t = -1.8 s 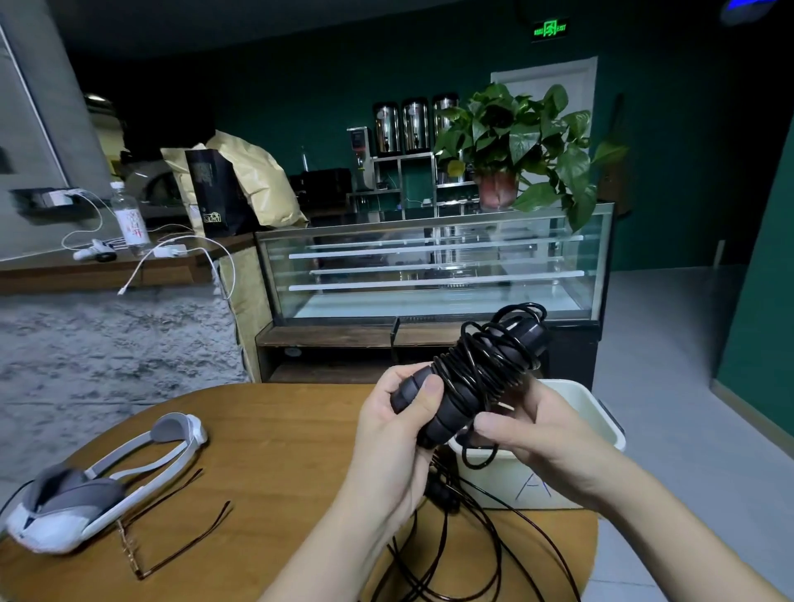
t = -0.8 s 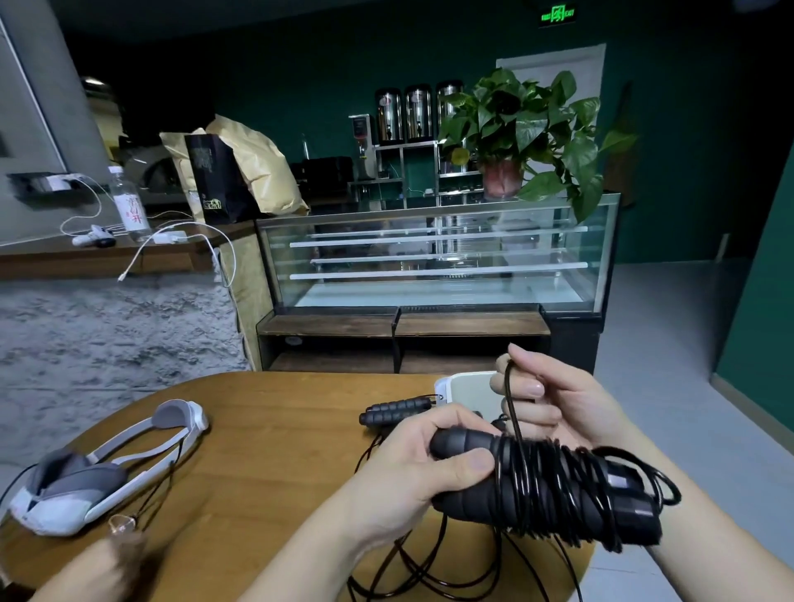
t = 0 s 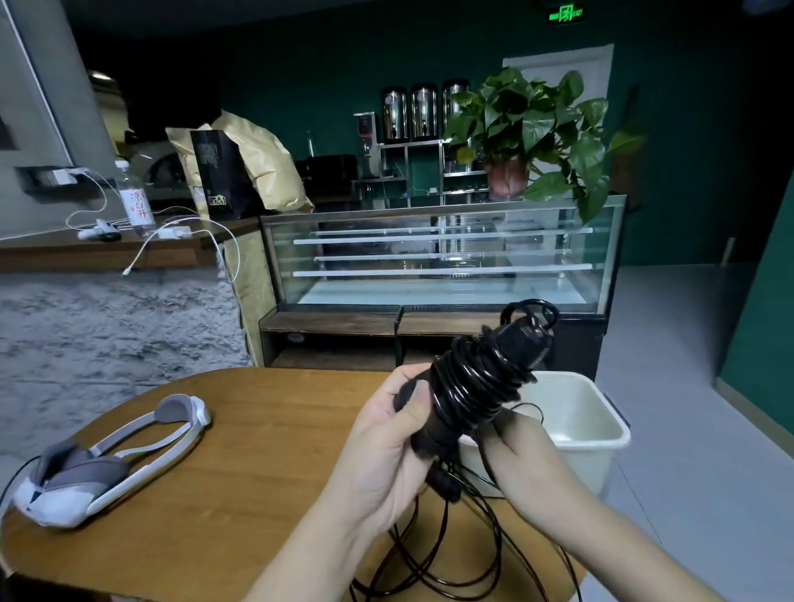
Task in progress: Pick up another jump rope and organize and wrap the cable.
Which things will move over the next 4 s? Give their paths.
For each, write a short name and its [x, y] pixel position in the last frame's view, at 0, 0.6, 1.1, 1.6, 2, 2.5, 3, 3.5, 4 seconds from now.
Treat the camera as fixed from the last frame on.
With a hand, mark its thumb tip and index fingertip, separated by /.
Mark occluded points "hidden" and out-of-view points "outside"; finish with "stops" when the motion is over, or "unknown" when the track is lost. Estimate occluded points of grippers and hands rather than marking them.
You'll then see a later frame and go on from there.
black jump rope with foam handles: [478, 376] [461, 374] [469, 373] [458, 369] [435, 361] [447, 371] [446, 368] [441, 365] [439, 370]
left hand: [433, 388]/[447, 366] [449, 404]/[427, 385] [494, 449]/[448, 344] [461, 391]/[426, 341] [442, 378]/[402, 316] [426, 389]/[424, 319] [428, 378]/[423, 309] [426, 377]/[416, 310] [431, 382]/[409, 315]
right hand: [471, 406]/[473, 451] [454, 399]/[457, 442] [467, 386]/[469, 439] [468, 398]/[484, 451] [463, 420]/[464, 362] [454, 399]/[452, 387] [453, 389]/[456, 386] [466, 370]/[466, 359] [453, 379]/[458, 374]

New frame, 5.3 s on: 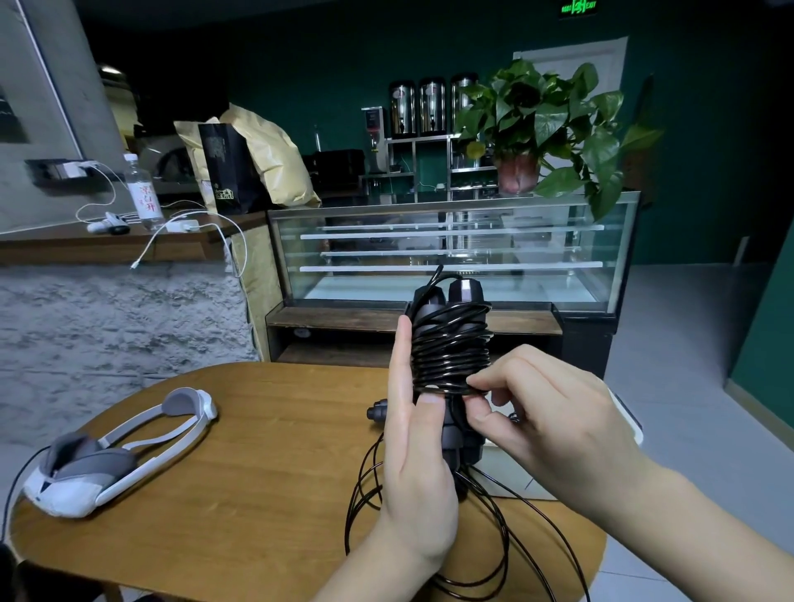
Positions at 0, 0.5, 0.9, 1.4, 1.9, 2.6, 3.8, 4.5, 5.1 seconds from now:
black jump rope with foam handles: [449, 366] [451, 368] [453, 376] [450, 373] [453, 378] [462, 380] [480, 409] [505, 358] [566, 406]
left hand: [430, 382]/[402, 316] [438, 382]/[414, 318] [442, 395]/[424, 332] [443, 390]/[429, 329] [443, 394]/[427, 333] [487, 413]/[434, 333] [494, 444]/[500, 396] [527, 386]/[476, 331] [571, 392]/[554, 382]
right hand: [475, 380]/[479, 379] [482, 379]/[498, 384] [481, 408]/[504, 402] [473, 396]/[490, 397] [476, 410]/[497, 413] [483, 375]/[505, 367] [531, 360]/[578, 367] [528, 351]/[528, 342] [558, 377]/[578, 406]

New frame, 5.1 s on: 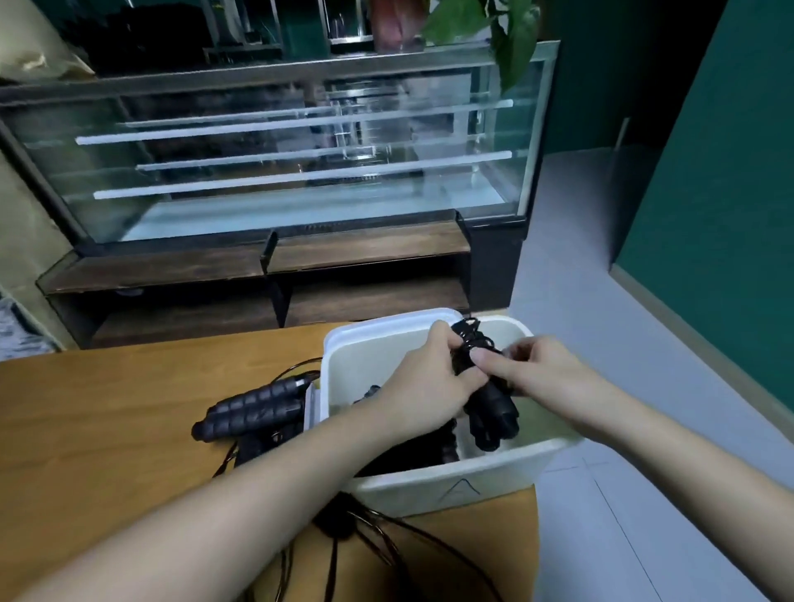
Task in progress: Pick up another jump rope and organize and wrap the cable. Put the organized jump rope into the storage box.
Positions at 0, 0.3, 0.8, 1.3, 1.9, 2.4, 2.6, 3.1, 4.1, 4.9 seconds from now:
black jump rope with foam handles: [484, 391] [497, 417] [488, 437] [486, 421] [483, 402] stops
black jump rope with foam handles: [252, 411] [252, 411] [252, 411] [252, 411] [272, 403] [165, 436] [48, 575] hidden hidden hidden
left hand: [490, 367]/[465, 352] [513, 416]/[473, 377] [471, 417]/[481, 406] [312, 330]/[320, 319] [243, 444]/[280, 372] [186, 457]/[159, 445] outside/[114, 582] unknown
right hand: [470, 351]/[499, 381] [471, 395]/[486, 405] [498, 394]/[492, 396] [393, 372]/[426, 389] [248, 553]/[302, 561] [226, 513]/[221, 459] [201, 505]/[164, 425] unknown

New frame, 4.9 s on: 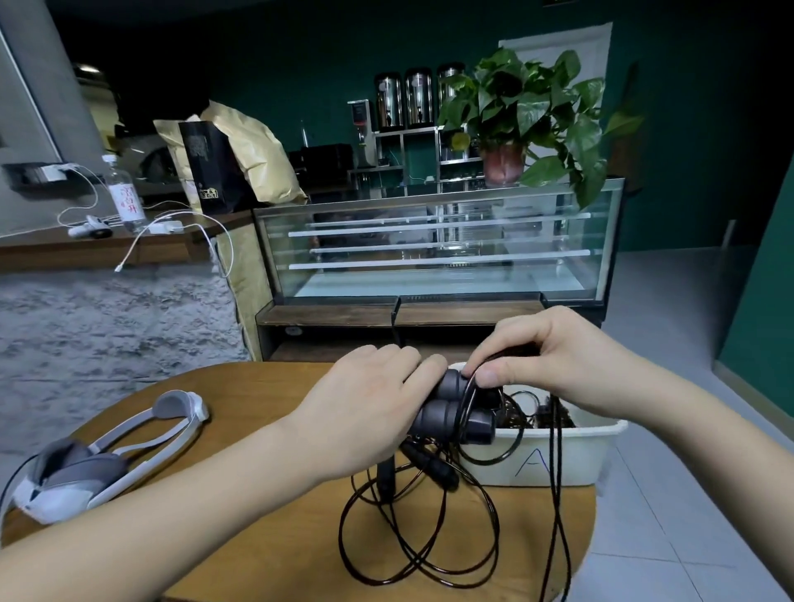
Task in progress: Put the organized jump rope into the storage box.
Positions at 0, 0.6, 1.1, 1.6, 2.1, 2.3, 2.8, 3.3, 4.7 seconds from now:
black jump rope with foam handles: [440, 410] [449, 360] [435, 372] [456, 441] [445, 373] [444, 374] [439, 391] [455, 424] [469, 421]
left hand: [408, 401]/[430, 365] [412, 383]/[464, 301] [393, 378]/[460, 317] [430, 397]/[448, 381] [408, 385]/[425, 325] [405, 373]/[434, 320] [381, 406]/[430, 333] [397, 404]/[450, 367] [418, 425]/[453, 373]
right hand: [473, 377]/[464, 371] [461, 387]/[463, 436] [448, 384]/[456, 404] [473, 370]/[477, 378] [463, 414]/[443, 463] [448, 433]/[459, 476] [459, 427]/[496, 457] [461, 372]/[464, 393] [464, 394]/[460, 409]

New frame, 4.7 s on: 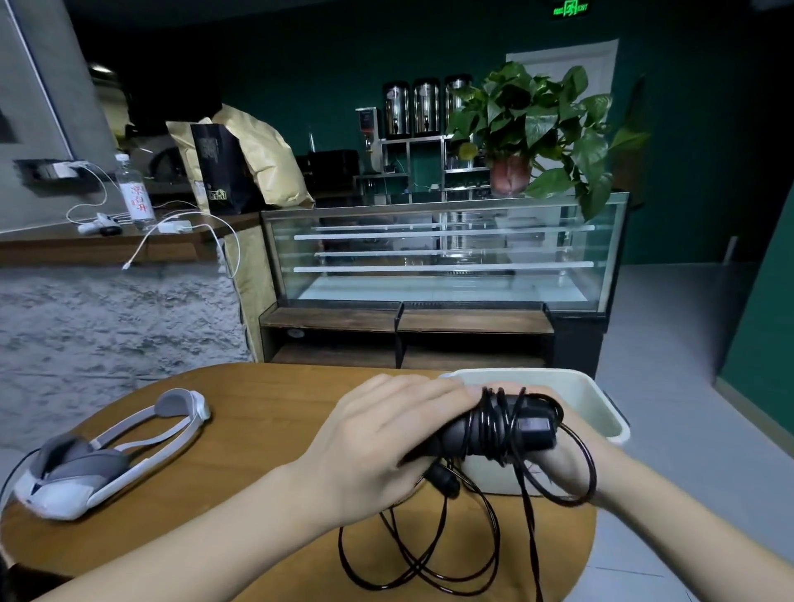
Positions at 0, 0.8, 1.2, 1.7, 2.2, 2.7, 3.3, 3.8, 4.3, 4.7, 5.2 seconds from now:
black jump rope with foam handles: [478, 426] [456, 379] [485, 439] [493, 406] [444, 348] [449, 400] [501, 438] [456, 349] [461, 391] [498, 433] [490, 347]
left hand: [426, 429]/[464, 378] [416, 424]/[451, 350] [445, 456]/[466, 403] [459, 423]/[467, 355] [441, 381]/[435, 327] [451, 424]/[457, 367] [466, 463]/[463, 407] [446, 382]/[412, 353] [447, 409]/[441, 371] [456, 420]/[459, 391] [437, 335]/[428, 338]
right hand: [472, 400]/[468, 414] [468, 403]/[474, 427] [483, 394]/[480, 385] [490, 414]/[499, 427] [455, 442]/[458, 463] [468, 376]/[473, 389] [483, 362]/[474, 369] [462, 411]/[450, 438] [456, 422]/[468, 409] [471, 372]/[452, 371] [476, 396]/[491, 423]

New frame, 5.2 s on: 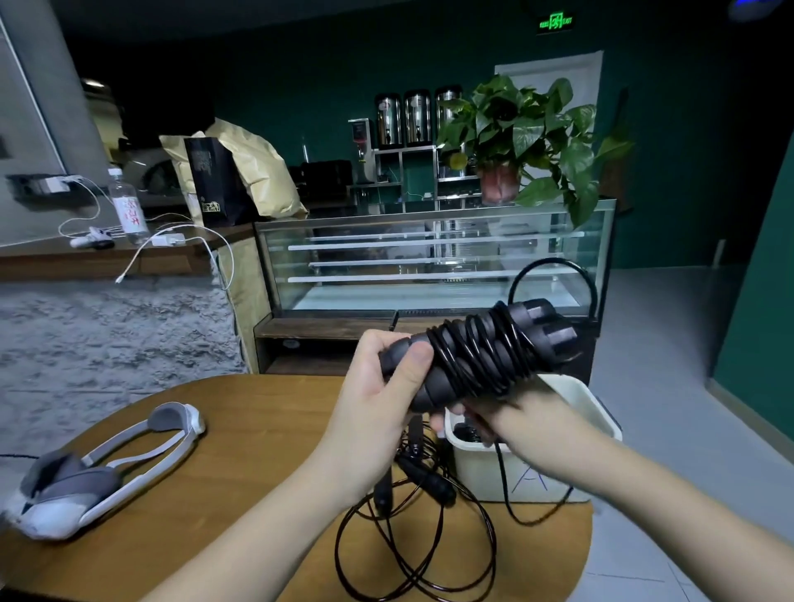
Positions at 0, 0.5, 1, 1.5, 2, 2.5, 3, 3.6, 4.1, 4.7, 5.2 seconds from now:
black jump rope with foam handles: [478, 355] [451, 359] [489, 427] [481, 339] [505, 356] [469, 376] [424, 396] [431, 401] [440, 398] [438, 402] [428, 397]
left hand: [425, 345]/[417, 348] [427, 341]/[413, 337] [448, 376]/[450, 359] [446, 360]/[476, 361] [437, 361]/[446, 366] [504, 391]/[484, 361] [430, 379]/[455, 380] [450, 382]/[467, 376] [459, 385]/[473, 368] [455, 386]/[464, 371] [437, 380]/[449, 365]
right hand: [466, 404]/[481, 431] [481, 413]/[486, 410] [468, 367]/[464, 363] [488, 377]/[475, 380] [461, 374]/[458, 403] [459, 430]/[459, 432] [441, 430]/[457, 360] [459, 371]/[449, 362] [462, 357]/[461, 353] [446, 376]/[431, 346] [445, 369]/[437, 372]

